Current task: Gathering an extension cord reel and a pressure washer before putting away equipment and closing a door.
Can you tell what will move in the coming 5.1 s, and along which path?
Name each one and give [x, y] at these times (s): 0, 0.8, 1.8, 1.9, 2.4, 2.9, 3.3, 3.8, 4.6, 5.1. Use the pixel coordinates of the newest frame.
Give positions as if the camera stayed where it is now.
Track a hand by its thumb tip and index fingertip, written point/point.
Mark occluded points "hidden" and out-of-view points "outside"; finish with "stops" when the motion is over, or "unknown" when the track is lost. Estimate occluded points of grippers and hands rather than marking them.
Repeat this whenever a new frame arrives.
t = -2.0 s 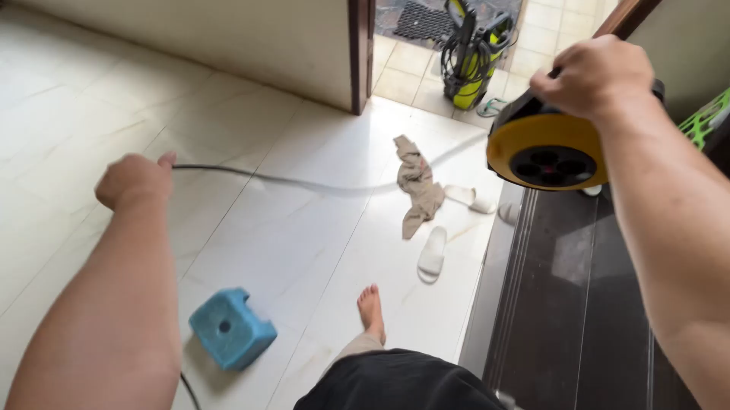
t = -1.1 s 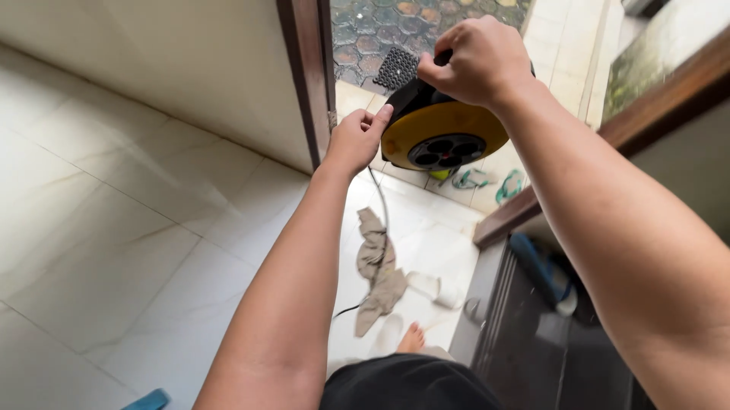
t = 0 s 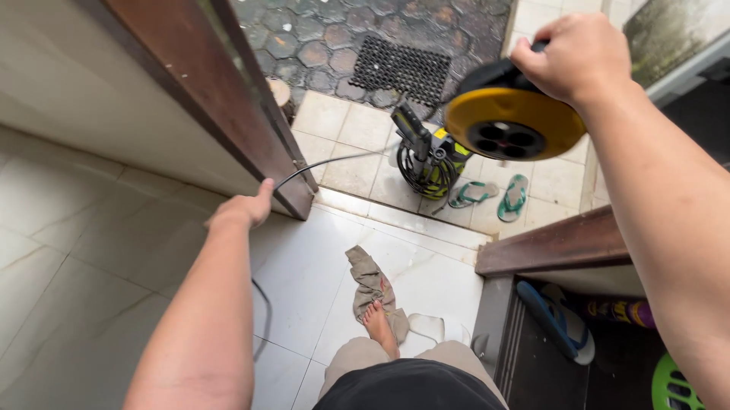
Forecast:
yellow and black extension cord reel: [513, 116] [479, 160] [569, 309] [573, 320] [573, 311] [506, 171] [480, 87] [476, 27] outside outside
left hand: [267, 177]/[247, 213] [414, 160]/[412, 154] [526, 250]/[502, 245] [531, 260]/[507, 254] [528, 250]/[506, 249] [454, 136]/[443, 152] [431, 74]/[420, 94] [429, 25]/[418, 46] outside outside
right hand: [519, 48]/[535, 45] [471, 111]/[487, 110] [636, 268]/[639, 275] [640, 281]/[643, 290] [632, 272]/[641, 274] [524, 112]/[546, 109] [480, 30]/[502, 26] outside outside outside

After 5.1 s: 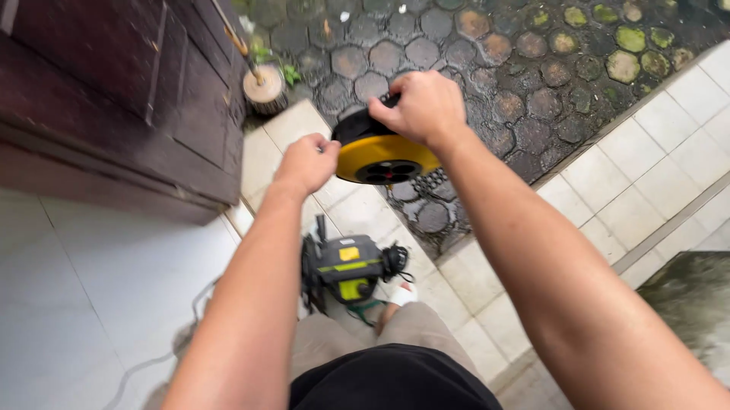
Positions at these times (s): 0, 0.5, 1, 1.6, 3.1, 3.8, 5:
yellow and black extension cord reel: [386, 151] [381, 210] [425, 281] [530, 297] outside outside outside
left hand: [336, 144]/[327, 153] [325, 211]/[318, 212] [366, 280]/[361, 282] [465, 299]/[452, 300] outside outside outside
right hand: [371, 104]/[395, 99] [358, 162]/[376, 154] [401, 246]/[417, 224] [510, 265]/[513, 243] outside outside outside

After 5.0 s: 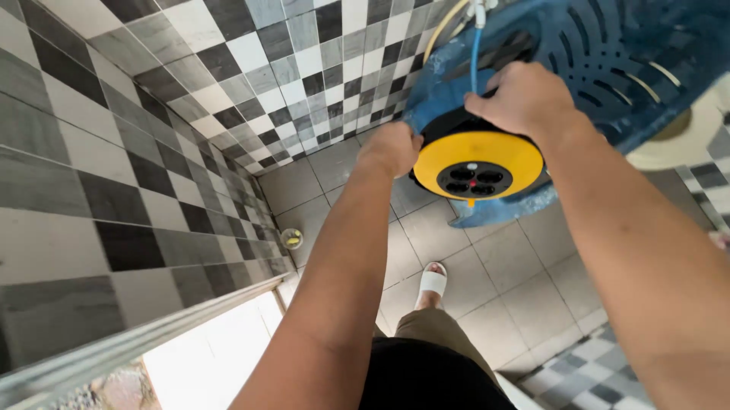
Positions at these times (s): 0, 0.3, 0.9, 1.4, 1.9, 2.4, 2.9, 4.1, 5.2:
yellow and black extension cord reel: [477, 162] [496, 158] [491, 143] [530, 146] [556, 142] [481, 140] [347, 346] outside outside
left hand: [420, 139]/[412, 141] [437, 155]/[427, 162] [313, 192]/[300, 204] [368, 225]/[354, 236] [535, 158]/[500, 118] [469, 136]/[436, 131] [296, 360]/[281, 349] outside outside
right hand: [469, 101]/[492, 89] [480, 112]/[493, 95] [486, 81]/[496, 67] [519, 84]/[534, 68] [530, 120]/[536, 113] [446, 134]/[449, 126] [287, 384]/[290, 356] outside outside

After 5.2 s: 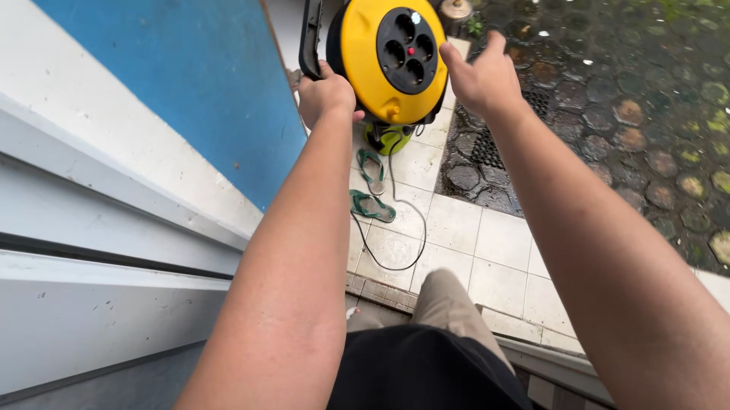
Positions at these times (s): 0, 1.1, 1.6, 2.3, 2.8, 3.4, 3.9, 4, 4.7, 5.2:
yellow and black extension cord reel: [391, 57] outside [355, 52] [338, 158] [367, 218] [356, 247] [361, 247] [363, 245] [363, 193] [363, 193]
left hand: [322, 55]/[328, 76] [318, 14]/[313, 32] [298, 90]/[296, 108] [326, 207]/[328, 216] [369, 254]/[371, 258] [368, 274]/[371, 272] [371, 265]/[374, 266] [368, 256]/[370, 260] [355, 149]/[357, 152] [361, 97]/[358, 104]
right hand: [444, 49]/[500, 32] outside [305, 36]/[311, 34] [321, 142]/[324, 130] [350, 204]/[348, 197] [361, 238]/[355, 230] [358, 219]/[358, 220] [356, 209]/[358, 210] [366, 118]/[371, 124] [377, 64]/[374, 71]

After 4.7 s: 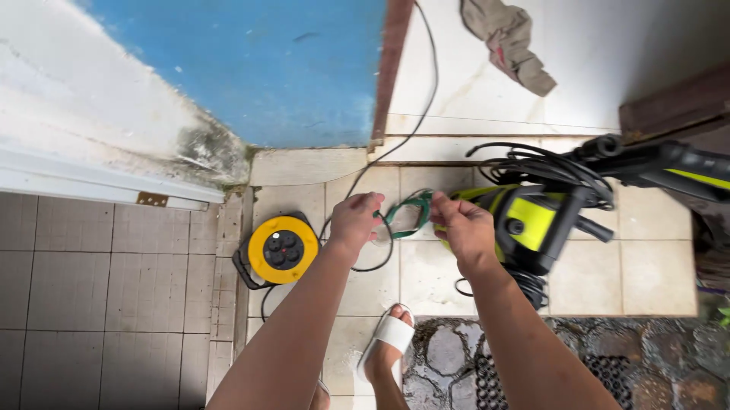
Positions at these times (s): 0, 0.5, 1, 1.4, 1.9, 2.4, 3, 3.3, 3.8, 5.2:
left hand: [376, 196]/[380, 200] [462, 177]/[452, 174] [436, 160]/[424, 154] [425, 150]/[414, 145] [450, 148]/[448, 162] [516, 108]/[517, 119] [476, 118]/[473, 126] [487, 136]/[479, 142] outside unknown
right hand: [440, 197]/[436, 208] [553, 186]/[537, 184] [565, 194]/[553, 197] [554, 182]/[540, 188] [502, 161]/[491, 156] [547, 109]/[500, 110] [548, 139]/[502, 146] [579, 159]/[544, 158] outside unknown

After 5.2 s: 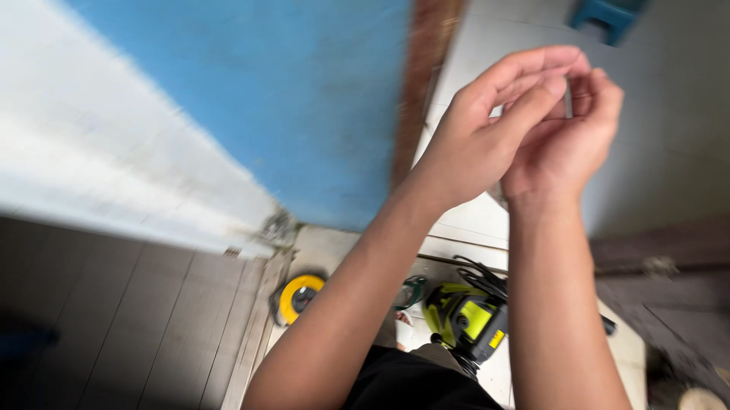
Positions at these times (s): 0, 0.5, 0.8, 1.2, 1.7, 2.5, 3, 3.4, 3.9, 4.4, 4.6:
left hand: [559, 86]/[571, 64] [142, 128]/[162, 87] outside outside outside unknown
right hand: [602, 74]/[572, 63] [270, 103]/[245, 97] outside outside outside unknown

